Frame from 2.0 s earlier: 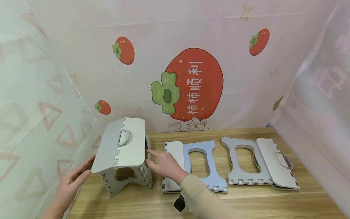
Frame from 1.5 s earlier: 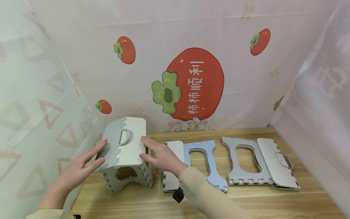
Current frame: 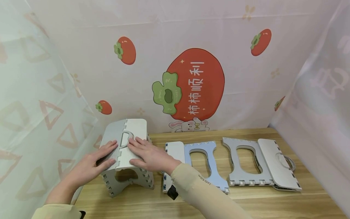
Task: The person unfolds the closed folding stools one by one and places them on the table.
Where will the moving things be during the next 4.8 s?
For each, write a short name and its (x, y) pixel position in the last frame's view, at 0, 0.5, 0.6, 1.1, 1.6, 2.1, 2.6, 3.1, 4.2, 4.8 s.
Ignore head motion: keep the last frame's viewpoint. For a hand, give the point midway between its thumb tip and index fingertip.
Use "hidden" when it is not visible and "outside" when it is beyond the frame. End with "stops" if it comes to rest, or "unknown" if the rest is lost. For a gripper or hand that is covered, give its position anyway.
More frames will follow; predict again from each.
grey and white folding stool: (125, 156) (125, 157) (125, 157) (125, 156) (124, 156) (124, 156) (124, 156) (121, 157) (117, 157) (117, 156)
left hand: (113, 153) (114, 153) (114, 153) (114, 153) (112, 144) (116, 140) (112, 143) (105, 148) (101, 162) (103, 159)

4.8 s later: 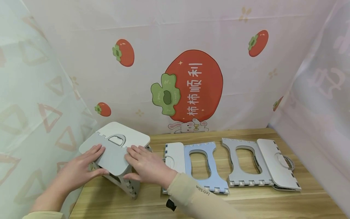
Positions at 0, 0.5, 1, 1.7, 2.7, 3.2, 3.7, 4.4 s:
grey and white folding stool: (116, 158) (117, 157) (118, 155) (120, 151) (122, 148) (123, 145) stops
left hand: (102, 161) (107, 161) (110, 158) (107, 154) (111, 150) (113, 147) (113, 147) (120, 150)
right hand: (122, 167) (125, 162) (128, 159) (133, 153) (137, 147) (138, 145) (139, 147) (161, 149)

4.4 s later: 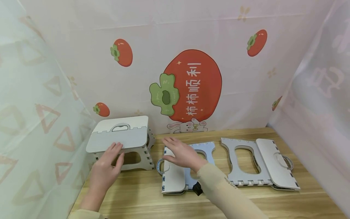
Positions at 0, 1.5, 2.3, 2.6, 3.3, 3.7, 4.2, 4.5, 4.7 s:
left hand: (118, 150) (152, 167) (154, 168) (154, 168) (155, 168) stops
right hand: (160, 149) (193, 175) (195, 185) (192, 186) (193, 186) (194, 188) stops

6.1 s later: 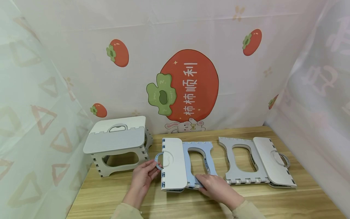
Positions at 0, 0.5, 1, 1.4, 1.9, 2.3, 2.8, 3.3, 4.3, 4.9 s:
blue and white folding stool: (188, 165) (187, 163) (185, 162) (184, 161) (183, 159) (183, 159) (182, 157) (181, 156) (180, 154) (180, 152)
left hand: (154, 162) (153, 159) (152, 155) (152, 153) (152, 150) (151, 148) (152, 145) (154, 141) (157, 134) (160, 132)
right hand: (195, 185) (194, 184) (192, 182) (191, 182) (190, 181) (190, 181) (188, 180) (188, 179) (185, 177) (184, 176)

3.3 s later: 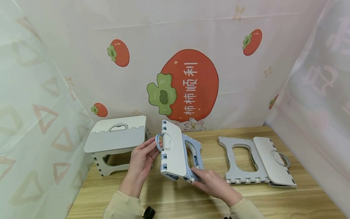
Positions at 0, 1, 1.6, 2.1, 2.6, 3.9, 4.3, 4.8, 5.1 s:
left hand: (154, 140) (157, 133) (160, 132) (164, 130) (165, 129) (171, 125) (171, 125) (167, 133) (170, 148)
right hand: (188, 178) (185, 177) (184, 175) (184, 175) (183, 174) (183, 172) stops

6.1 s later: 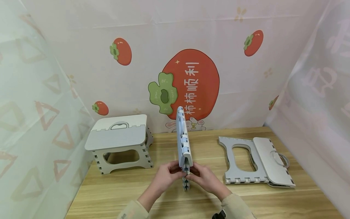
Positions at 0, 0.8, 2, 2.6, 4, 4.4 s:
left hand: (183, 167) (184, 168) (184, 168) (179, 167) (173, 168) (172, 168)

